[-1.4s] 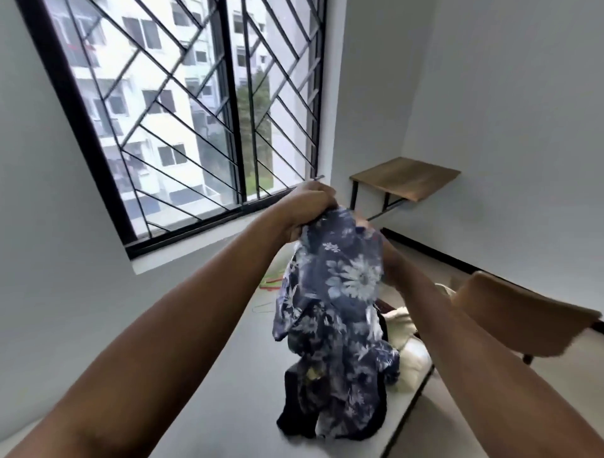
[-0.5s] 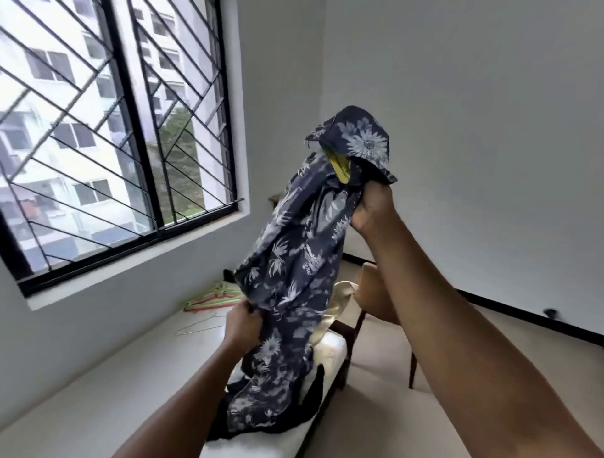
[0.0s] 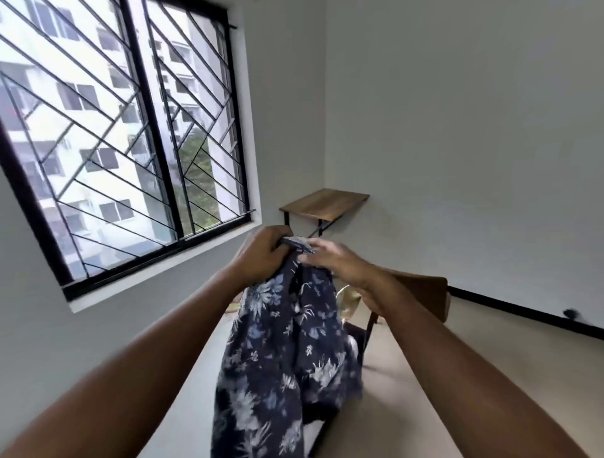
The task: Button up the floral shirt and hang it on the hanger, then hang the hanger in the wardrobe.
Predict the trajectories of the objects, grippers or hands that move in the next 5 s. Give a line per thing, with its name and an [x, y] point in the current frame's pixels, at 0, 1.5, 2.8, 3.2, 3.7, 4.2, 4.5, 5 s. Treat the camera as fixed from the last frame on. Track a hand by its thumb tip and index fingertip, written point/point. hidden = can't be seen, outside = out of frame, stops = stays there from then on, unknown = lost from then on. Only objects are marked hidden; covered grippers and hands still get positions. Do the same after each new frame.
navy floral shirt: [283, 349] [165, 435] [222, 456] outside [193, 448] [152, 457] outside outside
left hand: [288, 243]/[287, 251] [200, 255]/[189, 287] [157, 294]/[175, 308] [140, 294]/[156, 285] [125, 303]/[134, 307] [132, 280]/[155, 268] [141, 275]/[157, 260] [141, 290]/[166, 294]
right hand: [297, 260]/[298, 250] [228, 325]/[226, 313] [310, 348]/[314, 342] [307, 354]/[313, 347] [282, 288]/[292, 278] [184, 331]/[189, 334] [191, 371]/[193, 383] [214, 407]/[215, 374]

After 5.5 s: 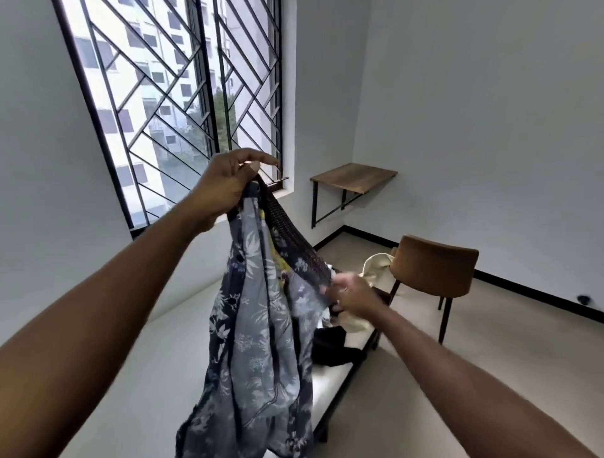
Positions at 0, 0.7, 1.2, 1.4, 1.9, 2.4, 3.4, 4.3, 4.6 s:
navy floral shirt: [264, 330] [288, 318] [253, 335] [228, 333] [189, 321] [216, 346] [223, 375] [210, 419] [215, 408]
left hand: [257, 164]/[273, 164] [220, 197]/[220, 209] [239, 227]/[246, 216] [226, 218]/[223, 219] [193, 258]/[200, 262] [215, 292]/[219, 292] [215, 328]/[216, 326] [209, 376]/[211, 379] [202, 374]/[205, 359]
right hand: [326, 291]/[325, 297] [334, 246]/[334, 253] [297, 233]/[292, 221] [285, 219]/[288, 220] [224, 249]/[223, 249] [234, 298]/[235, 296] [242, 321]/[241, 317] [223, 368]/[228, 379] [238, 345]/[239, 349]

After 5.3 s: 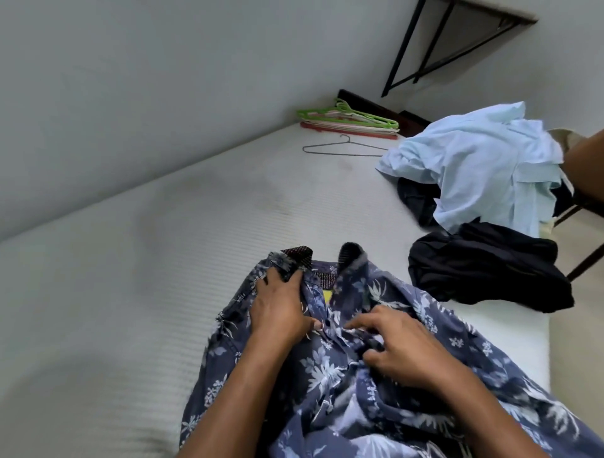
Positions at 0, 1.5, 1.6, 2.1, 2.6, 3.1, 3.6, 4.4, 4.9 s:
navy floral shirt: [340, 382] [331, 353] [332, 354] [336, 369] [349, 377] [358, 375] [356, 378] [343, 376] [349, 368]
left hand: [322, 321]/[299, 265] [312, 290]/[303, 259] [315, 290]/[304, 257] [321, 324]/[305, 257] [335, 313]/[328, 314] [332, 316]/[335, 317] [337, 323]/[332, 319] [328, 323]/[324, 320] [342, 316]/[338, 312]
right hand: [360, 353]/[344, 322] [326, 296]/[324, 254] [321, 301]/[329, 252] [354, 329]/[358, 327] [369, 308]/[368, 306] [376, 299]/[377, 309] [419, 332]/[411, 326] [390, 304]/[398, 301] [365, 316]/[364, 315]

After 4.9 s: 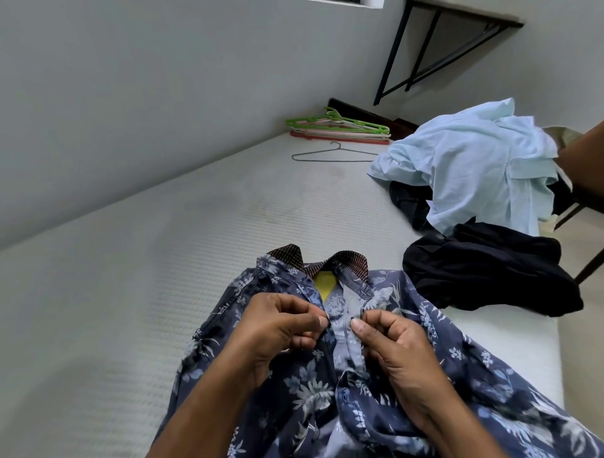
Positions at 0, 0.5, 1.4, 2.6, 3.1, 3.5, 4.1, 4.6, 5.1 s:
navy floral shirt: [335, 387] [331, 389] [342, 421] [347, 442] [343, 434] [344, 453] [354, 439] [352, 430] [353, 432]
left hand: [326, 328]/[322, 324] [327, 332]/[322, 329] [342, 334]/[333, 329] [320, 299]/[320, 289] [327, 294]/[312, 301] [329, 350]/[318, 348] [351, 321]/[342, 319] [352, 320]/[346, 319] [353, 321]/[346, 322]
right hand: [352, 328]/[351, 327] [334, 327]/[339, 328] [341, 335]/[347, 339] [329, 366]/[347, 334] [353, 343]/[354, 336] [365, 340]/[372, 340] [374, 336]/[377, 310] [363, 325]/[380, 311] [361, 326]/[378, 317]

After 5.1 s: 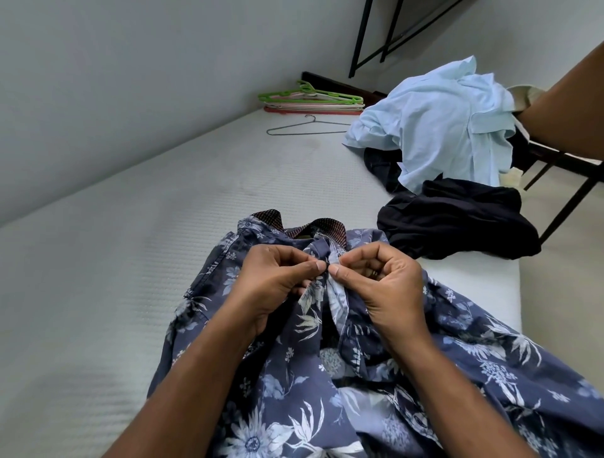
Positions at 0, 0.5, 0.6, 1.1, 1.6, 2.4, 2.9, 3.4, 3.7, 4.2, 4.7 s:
left hand: [325, 267]/[320, 269] [329, 274]/[324, 275] [329, 273]/[327, 276] [329, 272]/[330, 282] [319, 274]/[326, 288] [307, 247]/[309, 260] [294, 242]/[298, 255] [297, 241]/[305, 256] [301, 238]/[311, 252] [313, 228]/[318, 243] [303, 230]/[323, 203]
right hand: [332, 270]/[347, 261] [337, 273]/[348, 263] [335, 277]/[350, 264] [339, 274]/[353, 265] [326, 281]/[340, 271] [314, 320]/[328, 297] [336, 289]/[344, 280] [343, 283]/[347, 275] [332, 288]/[316, 275] [323, 283]/[301, 271] [327, 285]/[303, 285]

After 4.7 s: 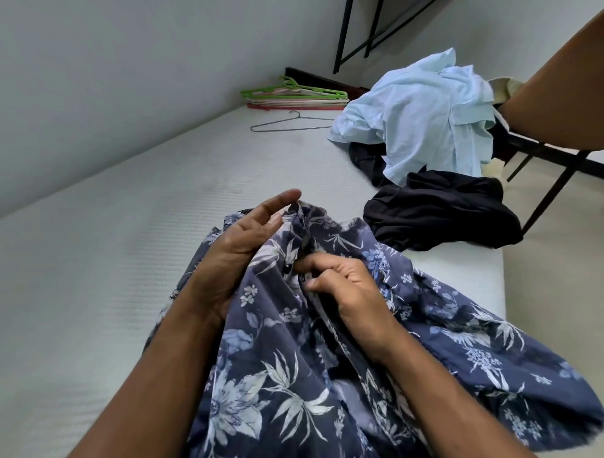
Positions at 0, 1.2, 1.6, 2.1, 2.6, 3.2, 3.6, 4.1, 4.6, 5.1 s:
navy floral shirt: [311, 348] [327, 363] [328, 367] [330, 367] [327, 368] [326, 368] [323, 367] [324, 374] [326, 374] [327, 366]
left hand: [284, 224]/[304, 196] [322, 283]/[312, 281] [328, 274]/[330, 274] [333, 273]/[321, 281] [337, 272]/[328, 276] [324, 274]/[318, 276] [318, 275]/[310, 281] [324, 285]/[317, 286] [328, 273]/[328, 282] [319, 262]/[325, 277]
right hand: [310, 279]/[286, 280] [352, 271]/[358, 247] [381, 266]/[381, 268] [356, 286]/[356, 293] [341, 283]/[343, 292] [334, 275]/[337, 275] [329, 277]/[330, 275] [332, 286]/[332, 282] [338, 276]/[339, 274] [329, 283]/[334, 273]

